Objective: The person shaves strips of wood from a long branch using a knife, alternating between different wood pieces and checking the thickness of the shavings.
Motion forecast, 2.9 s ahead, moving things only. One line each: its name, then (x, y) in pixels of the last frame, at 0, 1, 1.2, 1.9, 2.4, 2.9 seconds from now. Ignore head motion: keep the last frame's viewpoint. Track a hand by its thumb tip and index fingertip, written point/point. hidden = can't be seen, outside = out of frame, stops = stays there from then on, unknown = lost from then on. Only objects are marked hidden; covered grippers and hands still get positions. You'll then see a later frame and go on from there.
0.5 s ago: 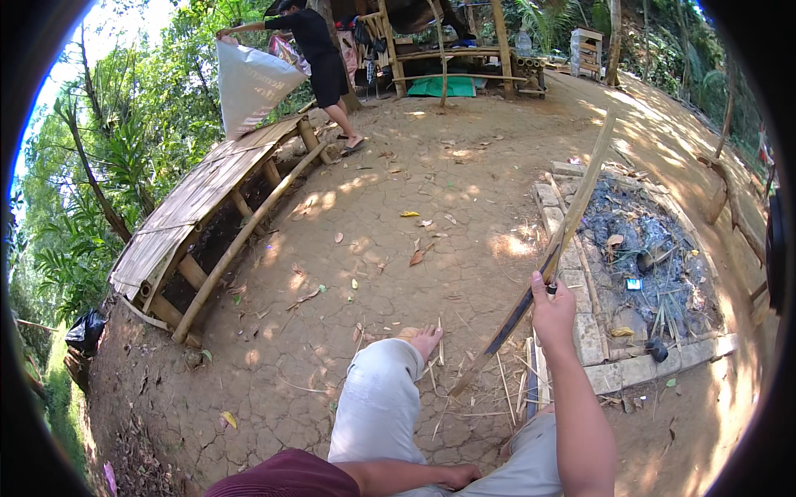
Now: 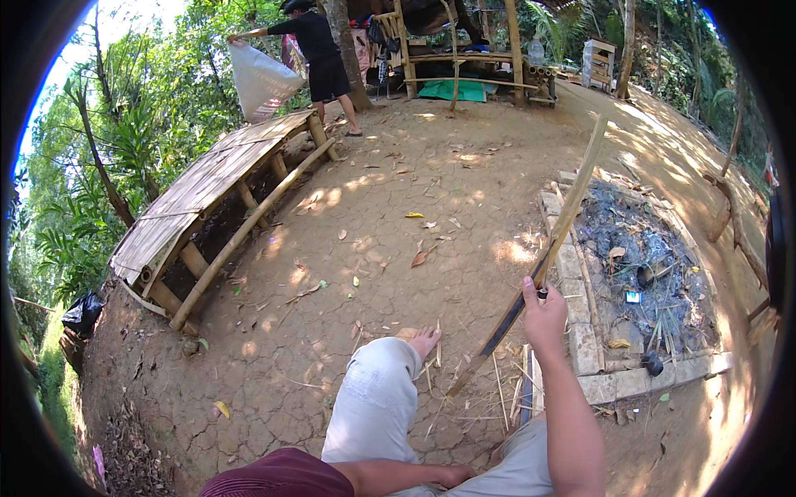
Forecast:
long bamboo strip with dark patch: (544, 266) (532, 262) (536, 262) (544, 270) (506, 280) (511, 267)
curved knife with pale handle: (542, 291) (531, 290) (536, 288) (580, 269) (525, 262) (514, 286)
left hand: (469, 495)/(476, 491) (468, 493)/(476, 489) (473, 491)/(479, 486) (406, 310)/(404, 291) (495, 281)/(499, 300) (500, 283)/(512, 292)
right hand: (526, 279)/(527, 286) (516, 279)/(519, 291) (522, 278)/(523, 290) (574, 257)/(562, 274) (529, 260)/(517, 259) (510, 289)/(529, 307)

